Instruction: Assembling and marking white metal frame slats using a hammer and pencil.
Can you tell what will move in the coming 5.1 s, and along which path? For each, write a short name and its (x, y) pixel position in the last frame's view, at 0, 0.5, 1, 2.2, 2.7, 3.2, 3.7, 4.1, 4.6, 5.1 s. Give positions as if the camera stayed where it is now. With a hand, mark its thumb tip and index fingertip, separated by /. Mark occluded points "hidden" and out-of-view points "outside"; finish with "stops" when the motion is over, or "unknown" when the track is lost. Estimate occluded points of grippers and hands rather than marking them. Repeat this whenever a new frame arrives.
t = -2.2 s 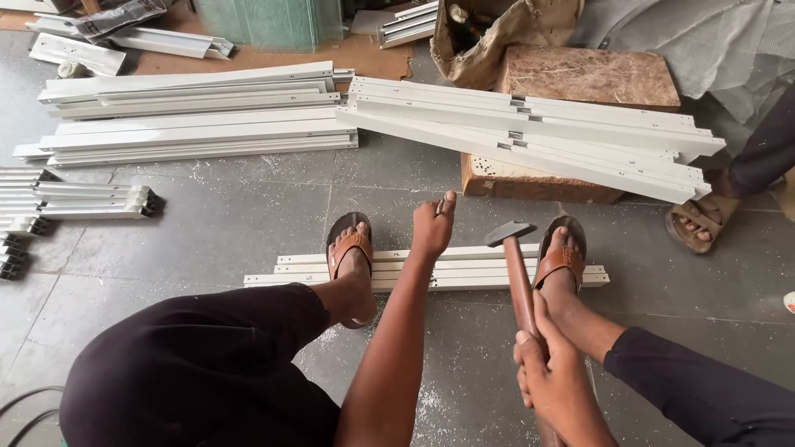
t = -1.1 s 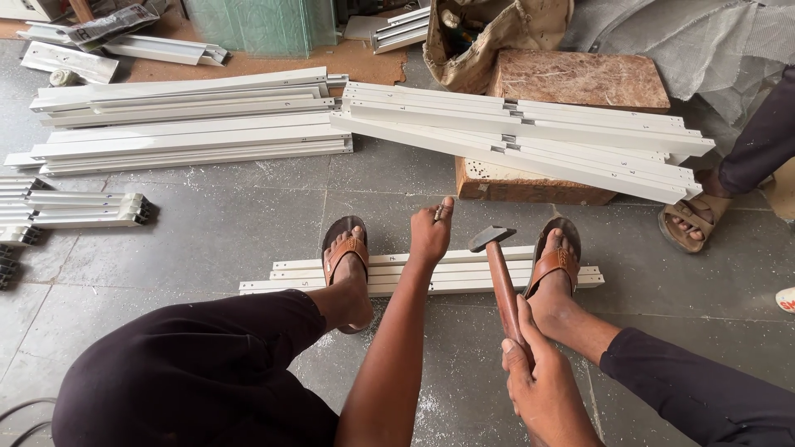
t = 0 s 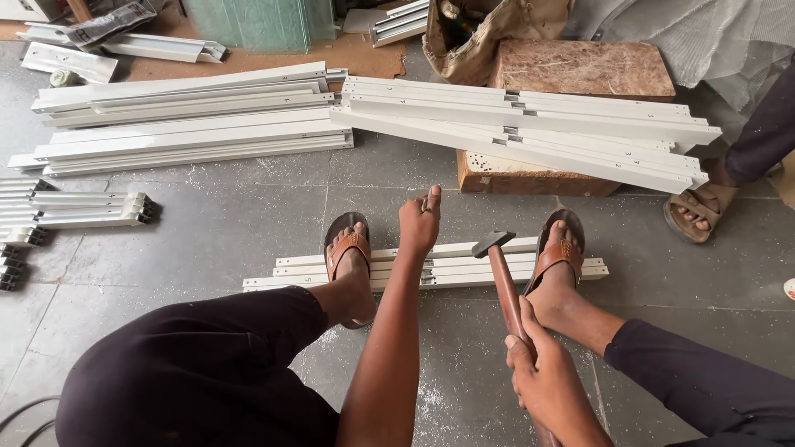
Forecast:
wooden-handled hammer: (511, 308) (511, 306) (521, 293) (541, 289) (530, 293) (530, 294) (527, 295) (525, 295) (523, 298) (489, 285)
thin pencil-like marking tool: (424, 205) (441, 211) (417, 207) (404, 207) (441, 211) (441, 209) (446, 215) (451, 219) (450, 219) (448, 225)
left hand: (437, 185)/(434, 214) (454, 194)/(448, 205) (436, 195)/(433, 224) (424, 198)/(418, 228) (458, 203)/(437, 232) (458, 201)/(437, 231) (463, 206)/(441, 236) (469, 209)/(446, 239) (470, 211)/(446, 240) (465, 231)/(448, 230)
right hand: (504, 340)/(519, 293) (505, 340)/(523, 294) (513, 333)/(534, 280) (531, 322)/(554, 274) (518, 325)/(544, 273) (516, 325)/(544, 278) (515, 326)/(541, 281) (517, 329)/(538, 282) (516, 330)/(536, 283) (494, 315)/(507, 279)

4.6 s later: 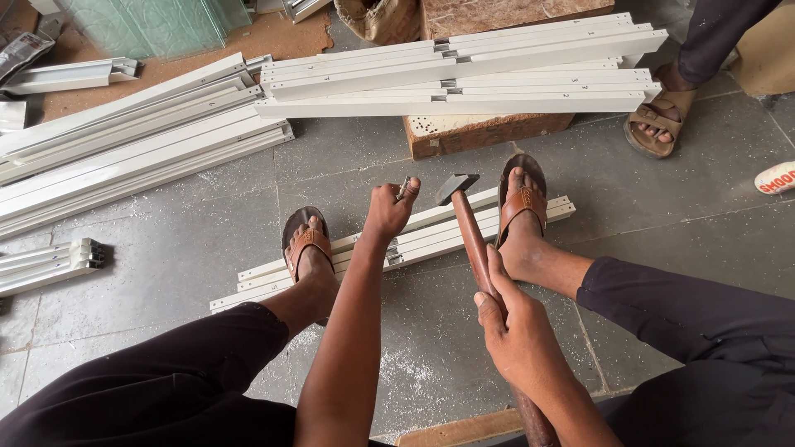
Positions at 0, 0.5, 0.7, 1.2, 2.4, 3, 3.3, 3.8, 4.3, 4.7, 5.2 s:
wooden-handled hammer: (479, 262) (435, 259) (479, 244) (499, 244) (535, 277) (524, 282) (525, 281) (524, 283) (526, 281) (471, 300) (507, 288)
thin pencil-like marking tool: (401, 191) (405, 196) (406, 198) (418, 209) (415, 221) (426, 224) (424, 224) (426, 225) (425, 225) (412, 219) (315, 222)
left hand: (419, 179)/(404, 214) (422, 200)/(407, 202) (417, 201)/(406, 211) (431, 214)/(442, 207) (423, 198)/(419, 226) (444, 203)/(434, 225) (442, 201)/(433, 227) (440, 201)/(432, 226) (439, 201)/(432, 224) (425, 192)/(422, 211) (307, 192)/(333, 214)
right hand: (477, 297)/(492, 243) (446, 290)/(452, 249) (484, 299)/(496, 243) (497, 291)/(513, 236) (501, 337)/(513, 300) (521, 330)/(539, 279) (523, 327)/(542, 278) (523, 331)/(540, 280) (526, 333)/(545, 281) (480, 340)/(481, 304) (505, 333)/(518, 284)

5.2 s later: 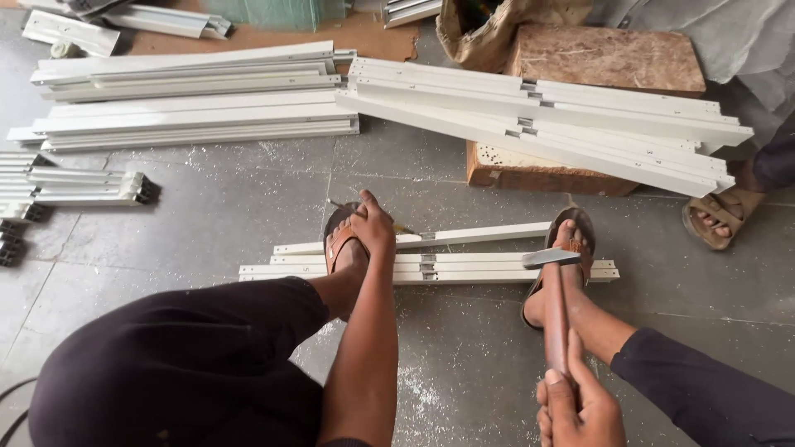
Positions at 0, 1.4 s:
wooden-handled hammer: (555, 330) (635, 315)
thin pencil-like marking tool: (369, 216) (475, 237)
left hand: (370, 186)/(387, 213) (497, 216)/(485, 235)
right hand: (545, 373)/(566, 329) (609, 372)/(610, 368)

